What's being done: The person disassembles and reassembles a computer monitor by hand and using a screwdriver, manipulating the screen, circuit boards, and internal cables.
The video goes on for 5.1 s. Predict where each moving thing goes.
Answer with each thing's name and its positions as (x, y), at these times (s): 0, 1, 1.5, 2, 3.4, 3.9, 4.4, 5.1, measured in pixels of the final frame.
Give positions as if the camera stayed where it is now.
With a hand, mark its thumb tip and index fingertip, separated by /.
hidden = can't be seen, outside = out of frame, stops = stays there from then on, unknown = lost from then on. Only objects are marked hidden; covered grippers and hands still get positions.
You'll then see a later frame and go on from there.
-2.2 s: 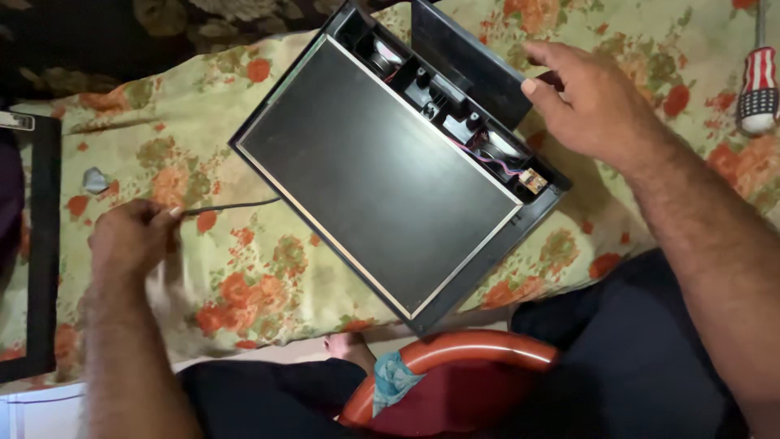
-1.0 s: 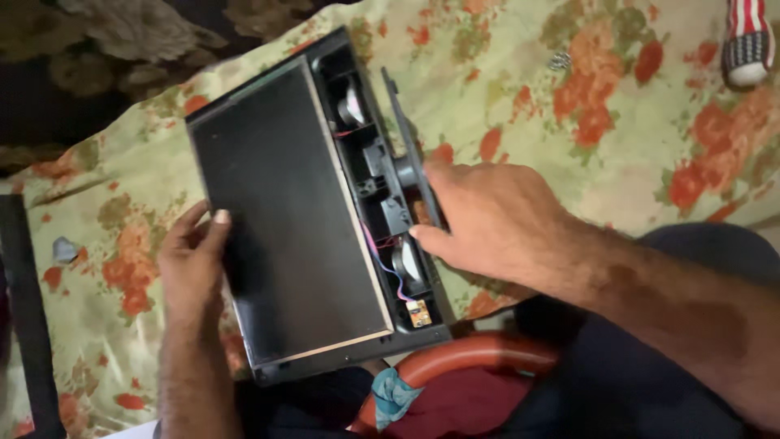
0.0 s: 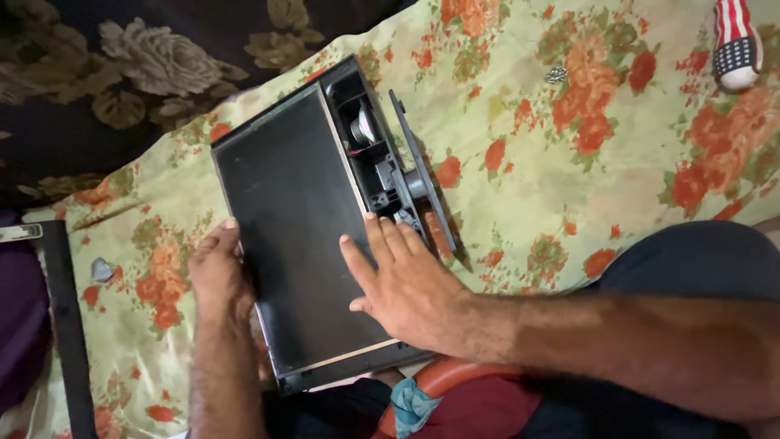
black monitor with stand and exposed screen panel: (317, 232) (328, 223) (327, 218) (329, 223) (315, 228) (300, 218) (299, 218) (292, 227)
left hand: (232, 222)/(241, 218) (241, 224)/(244, 226) (245, 234)/(253, 227) (251, 240)/(253, 245) (265, 283)/(268, 295) (267, 268)/(270, 281) (248, 267)/(268, 279) (249, 263)/(269, 272)
right hand: (355, 304)/(352, 236) (367, 309)/(367, 227) (365, 325)/(370, 227) (364, 303)/(372, 228) (436, 341)/(348, 275) (430, 278)/(390, 201) (437, 280)/(397, 205) (417, 300)/(369, 227)

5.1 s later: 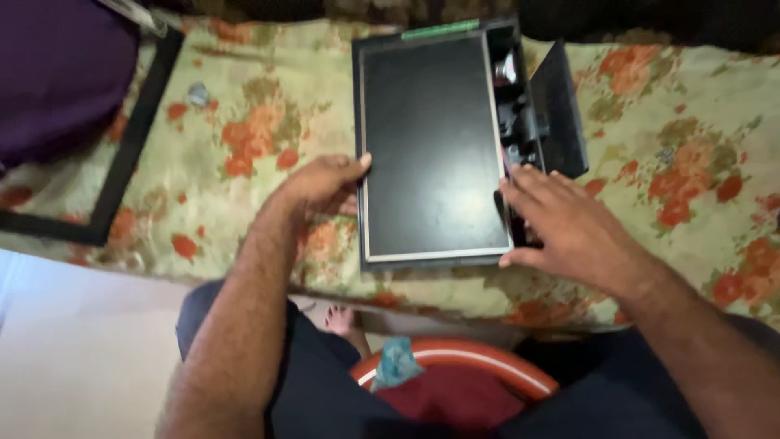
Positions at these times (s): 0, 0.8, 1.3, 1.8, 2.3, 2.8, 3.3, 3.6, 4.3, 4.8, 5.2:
black monitor with stand and exposed screen panel: (445, 146) (443, 157) (448, 153) (456, 155) (455, 163) (462, 150) stops
left hand: (369, 160)/(371, 181) (382, 149)/(367, 167) (428, 139)/(409, 96) (492, 66)/(478, 34) (499, 73)/(483, 35) (333, 119)/(318, 110) (326, 137)/(304, 142) (334, 154)/(309, 153) (208, 95)/(202, 71) (191, 86)/(193, 79) (204, 112)/(201, 122)
right hand: (504, 266)/(504, 185) (477, 259)/(495, 205) (473, 267)/(499, 200) (474, 269)/(504, 209) (479, 271)/(507, 229) (660, 121)/(737, 40) (680, 143)/(703, 123) (651, 165)/(667, 138) (669, 177)/(690, 128) (686, 165)/(694, 105) (671, 154)/(687, 110)

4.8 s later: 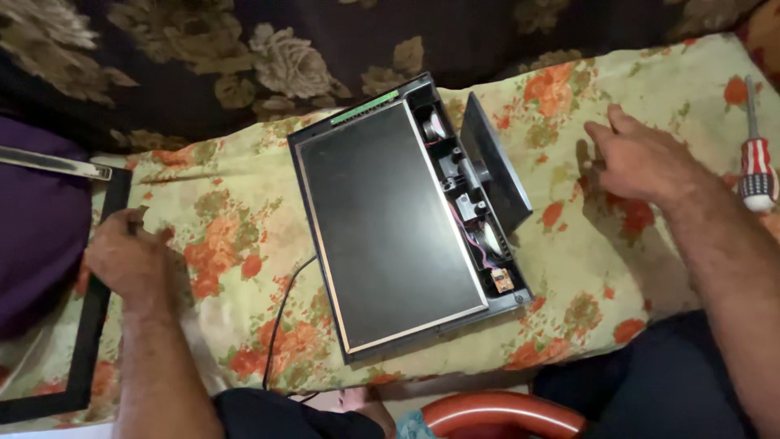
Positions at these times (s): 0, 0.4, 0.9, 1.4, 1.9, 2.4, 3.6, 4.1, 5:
small crumpled gray piece of tape: hidden (146, 244) (265, 259) hidden hidden hidden (471, 198) stops
left hand: (139, 227)/(141, 219) (152, 250)/(152, 260) (268, 267)/(264, 268) (446, 199)/(455, 192) (455, 183)/(455, 179) (460, 191)/(442, 178) (288, 228)/(269, 245) (281, 223)/(262, 241) (273, 228)/(250, 251)
right hand: (608, 174)/(594, 121) (592, 167)/(591, 126) (584, 176)/(590, 132) (577, 189)/(585, 153) (560, 197)/(575, 177) (558, 194)/(572, 175) (550, 229)/(550, 222) (539, 214)/(538, 210) (547, 211)/(549, 208)

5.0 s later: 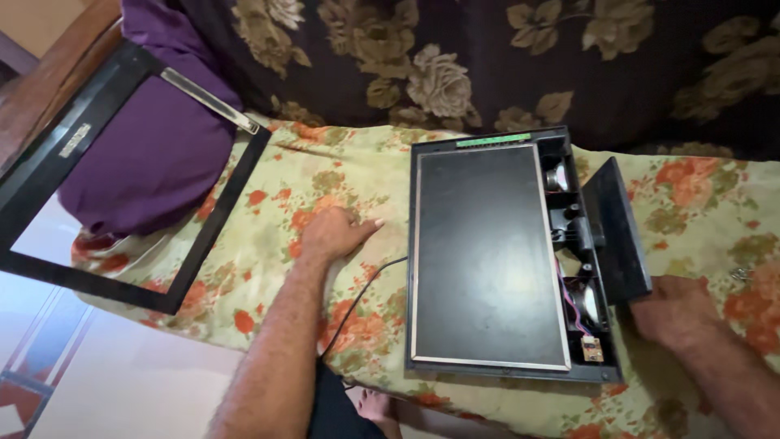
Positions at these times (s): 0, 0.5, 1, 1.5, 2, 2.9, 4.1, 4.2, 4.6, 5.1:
black monitor with stand and exposed screen panel: (503, 254) (503, 254) (503, 254) (517, 254) (543, 260) (563, 253) (552, 256) (548, 259) (528, 268) (526, 273)
left hand: (380, 224)/(351, 237) (382, 225)/(352, 237) (387, 221)/(360, 233) (427, 213)/(426, 228) (449, 224)/(431, 236) (465, 254)/(444, 268) (447, 248)/(431, 258) (445, 247)/(429, 258) (421, 230)/(410, 256) (421, 230)/(416, 257)
right hand: (641, 302)/(642, 300) (647, 307)/(650, 305) (646, 313)/(646, 310) (660, 306)/(667, 294) (673, 304)/(668, 285) (677, 306)/(677, 284) (660, 265)/(661, 272) (660, 265)/(660, 272) (663, 274)/(663, 276) (665, 276)/(661, 278)

